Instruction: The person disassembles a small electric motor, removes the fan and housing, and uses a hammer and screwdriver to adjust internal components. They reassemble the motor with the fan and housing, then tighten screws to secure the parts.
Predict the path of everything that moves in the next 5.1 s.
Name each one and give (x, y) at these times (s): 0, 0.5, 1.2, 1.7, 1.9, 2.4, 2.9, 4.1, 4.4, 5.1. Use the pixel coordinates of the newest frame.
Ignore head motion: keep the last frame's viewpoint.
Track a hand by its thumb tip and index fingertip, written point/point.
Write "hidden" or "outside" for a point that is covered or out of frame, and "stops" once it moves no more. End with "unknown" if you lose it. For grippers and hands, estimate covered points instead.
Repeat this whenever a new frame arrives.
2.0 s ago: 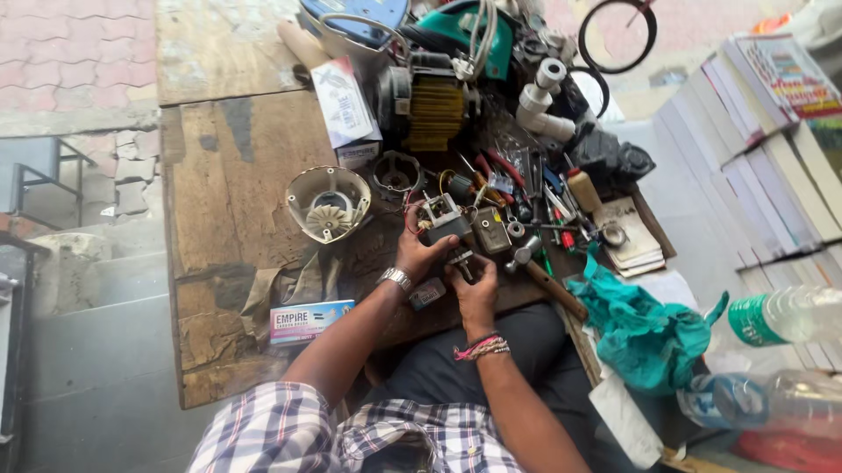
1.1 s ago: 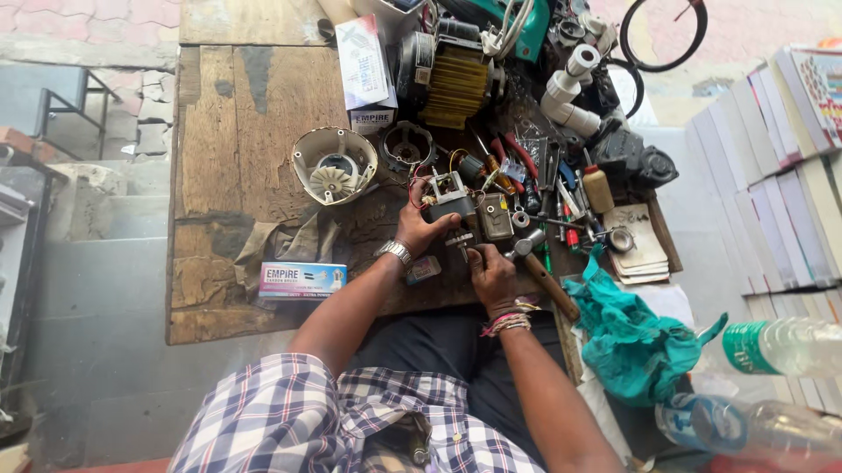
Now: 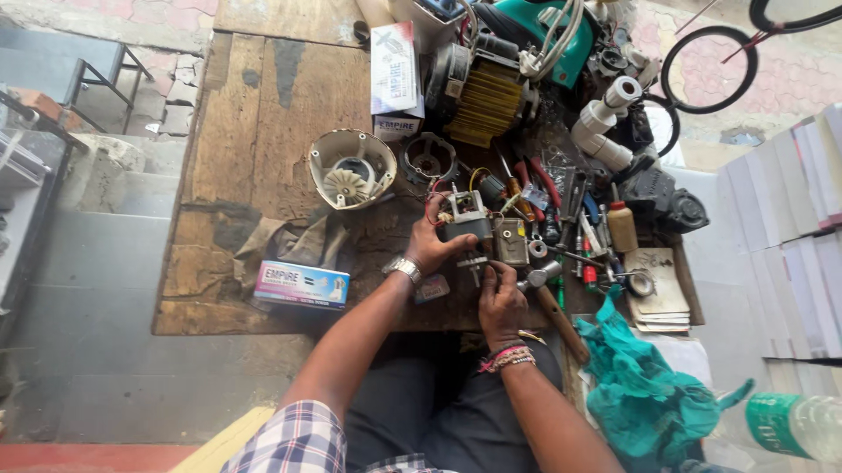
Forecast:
small electric motor with white fan and wires: (466, 225) (466, 224) (457, 236) (451, 255) (449, 254) (454, 246) (461, 232) (478, 194) (476, 203) (478, 208)
left hand: (477, 238)/(452, 190) (476, 235)/(451, 187) (460, 252)/(441, 200) (460, 275)/(437, 211) (457, 273)/(434, 212) (464, 268)/(443, 209) (471, 255)/(448, 196) (480, 233)/(466, 152) (477, 240)/(465, 157) (480, 247)/(467, 163)
right hand: (488, 268)/(493, 263) (495, 263)/(498, 260) (436, 290)/(494, 255) (436, 295)/(486, 263) (436, 293)/(485, 263) (443, 287)/(490, 257) (451, 274)/(500, 252) (496, 243)/(474, 236) (514, 240)/(452, 250) (491, 258)/(483, 251)

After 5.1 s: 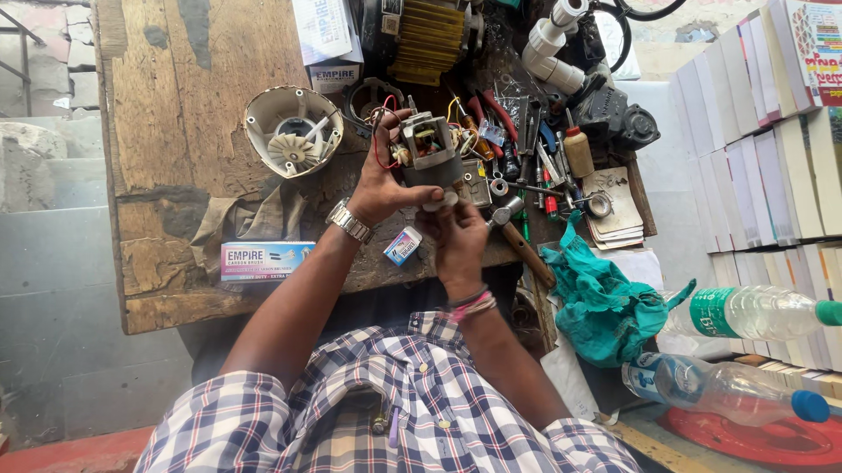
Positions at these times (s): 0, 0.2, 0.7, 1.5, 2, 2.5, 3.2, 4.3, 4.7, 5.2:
small electric motor with white fan and wires: (430, 156) (434, 158) (410, 181) (323, 106) (364, 157) (339, 132) (325, 132) (332, 116) (330, 125) (333, 126)
small blue and pink box: (403, 246) (403, 246) (403, 246) (396, 250) (475, 218) (410, 232) (348, 230) stops
left hand: (437, 198)/(412, 110) (438, 200)/(409, 111) (378, 167)/(404, 159) (264, 107)/(332, 87) (321, 150)/(365, 148) (291, 128)/(348, 119) (273, 125)/(342, 117) (273, 110)/(340, 98) (271, 117)/(339, 106) (274, 120)/(346, 107)
right hand: (450, 206)/(443, 198) (454, 205)/(439, 199) (417, 222)/(455, 169) (391, 266)/(400, 232) (465, 232)/(485, 202) (405, 246)/(420, 214) (431, 208)/(434, 201) (367, 194)/(362, 197) (389, 179)/(376, 172) (369, 201)/(363, 199)

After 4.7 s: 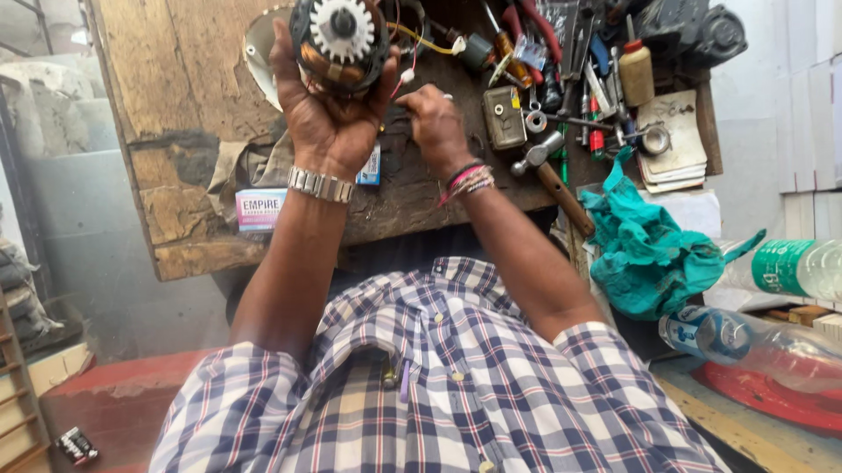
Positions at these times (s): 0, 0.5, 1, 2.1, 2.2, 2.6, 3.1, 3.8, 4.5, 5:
small electric motor with white fan and wires: (339, 42) (342, 44) (342, 41) (418, 125) (416, 128) (402, 151) (411, 133) (394, 120) (400, 112) (426, 119)
round grey metal motor end bracket: (393, 23) (393, 23) (393, 23) (393, 23) (393, 23) (393, 29) (519, 79) (514, 101) (532, 89) (439, 108)
small blue and pink box: (370, 166) (370, 166) (361, 188) (346, 177) stops
left hand: (270, 35)/(349, 18) (273, 38)/(357, 18) (270, 39)/(350, 16) (374, 110)/(419, 110) (372, 111)/(418, 110) (356, 134)/(412, 128) (365, 113)/(413, 111) (345, 104)/(404, 103) (351, 96)/(406, 94) (375, 105)/(420, 104)
right hand: (413, 107)/(398, 99) (392, 133)/(385, 131) (361, 200)/(364, 170) (466, 84)/(468, 63) (429, 67)/(424, 41) (414, 50)/(407, 44) (529, 118)/(529, 106) (539, 117)/(538, 121) (559, 99)/(562, 98) (442, 165)/(446, 157)

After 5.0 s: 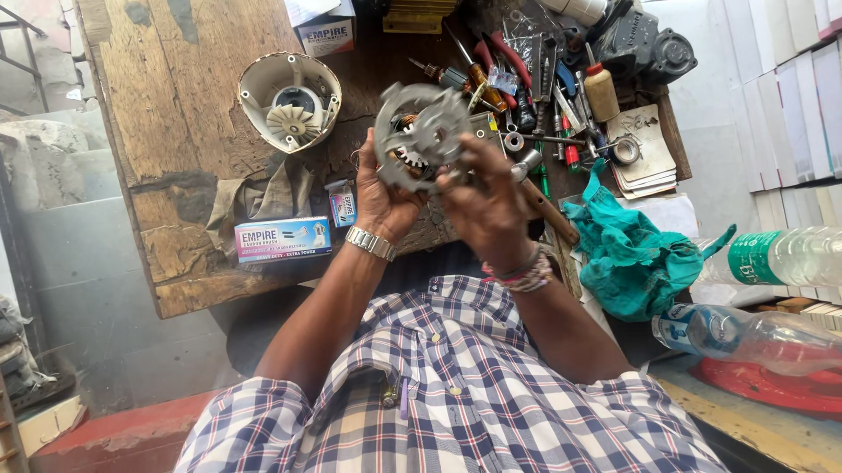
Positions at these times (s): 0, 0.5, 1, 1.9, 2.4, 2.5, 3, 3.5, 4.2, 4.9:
small electric motor with white fan and wires: (412, 147) (408, 137) (418, 129) (371, 108) (394, 118) (396, 120) (409, 132) (405, 134) (392, 128) (402, 132)
round grey metal motor end bracket: (424, 135) (415, 127) (427, 119) (496, 117) (496, 117) (496, 117) (496, 117) (491, 120) (508, 89) (407, 126)
tiny metal washer: hidden hidden hidden (424, 167) (434, 147) (437, 141) (421, 124) hidden hidden hidden
left hand: (364, 138)/(406, 134) (362, 124)/(409, 114) (369, 117)/(418, 112) (318, 105)/(377, 95) (344, 107)/(394, 102) (348, 113)/(396, 107) (366, 117)/(409, 115) (362, 121)/(407, 121) (346, 117)/(394, 114) (353, 123)/(391, 118)
right hand: (431, 187)/(433, 180) (427, 170)/(432, 169) (435, 167)/(438, 157) (424, 182)/(429, 167) (436, 173)/(442, 154) (440, 162)/(443, 139) (421, 136)/(420, 109) (526, 99)/(537, 86) (520, 97)/(534, 94) (424, 187)/(420, 179)

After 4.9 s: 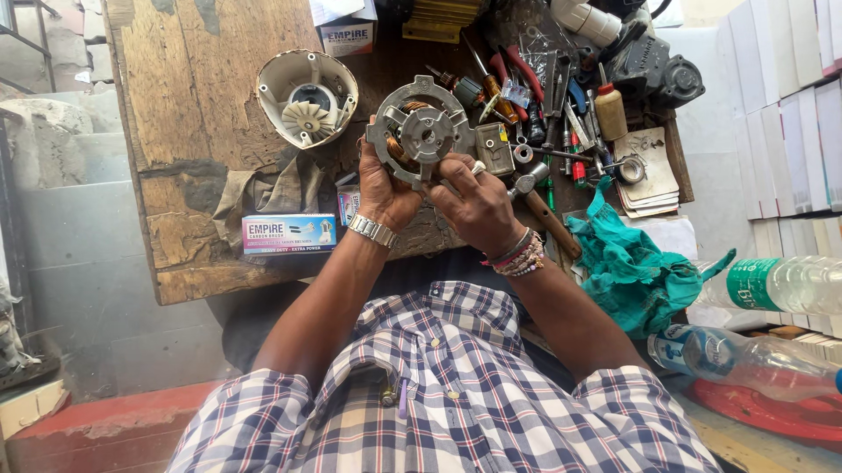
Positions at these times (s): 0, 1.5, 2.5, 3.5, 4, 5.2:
small electric motor with white fan and wires: (414, 137) (418, 150) (419, 153) (418, 147) (420, 148) (422, 159)
round grey metal motor end bracket: (421, 131) (427, 143) (428, 147) (427, 142) (429, 143) (431, 154)
left hand: (367, 125)/(404, 122) (376, 129)/(420, 124) (374, 133)/(415, 124) (374, 131)/(418, 126) (377, 133)/(420, 126) (386, 138)/(423, 137)
right hand: (433, 192)/(430, 184) (424, 181)/(444, 110) (424, 185)/(448, 118) (421, 181)/(470, 110) (423, 181)/(477, 108) (433, 184)/(444, 126)

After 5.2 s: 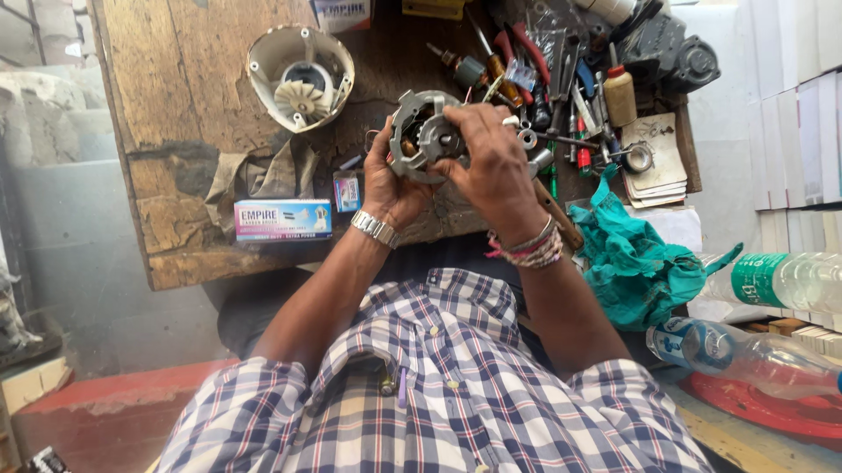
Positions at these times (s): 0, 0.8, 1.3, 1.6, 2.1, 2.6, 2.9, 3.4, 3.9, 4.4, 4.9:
small electric motor with white fan and wires: (421, 142) (419, 131) (420, 131) (418, 126) (414, 122) (415, 124) (417, 122) (421, 123) (424, 126) (427, 131) (421, 120)
round grey metal motor end bracket: (430, 137) (429, 124) (426, 126) (422, 121) (418, 118) (419, 118) (421, 116) (425, 118) (428, 122) (432, 127) (424, 118)
ball-peen hammer with wooden handle: (553, 206) (553, 206) (553, 206) (543, 195) (562, 189) (514, 180) (510, 182) (521, 182) (515, 157) (511, 153) (517, 202)
right hand: (432, 168)/(445, 107) (435, 161)/(444, 97) (430, 168)/(453, 97) (535, 208)/(557, 184) (561, 212)/(577, 187) (506, 203)/(522, 168) (503, 207)/(517, 174) (512, 205)/(528, 178) (512, 193)/(531, 158) (511, 185)/(529, 149) (510, 226)/(530, 202)

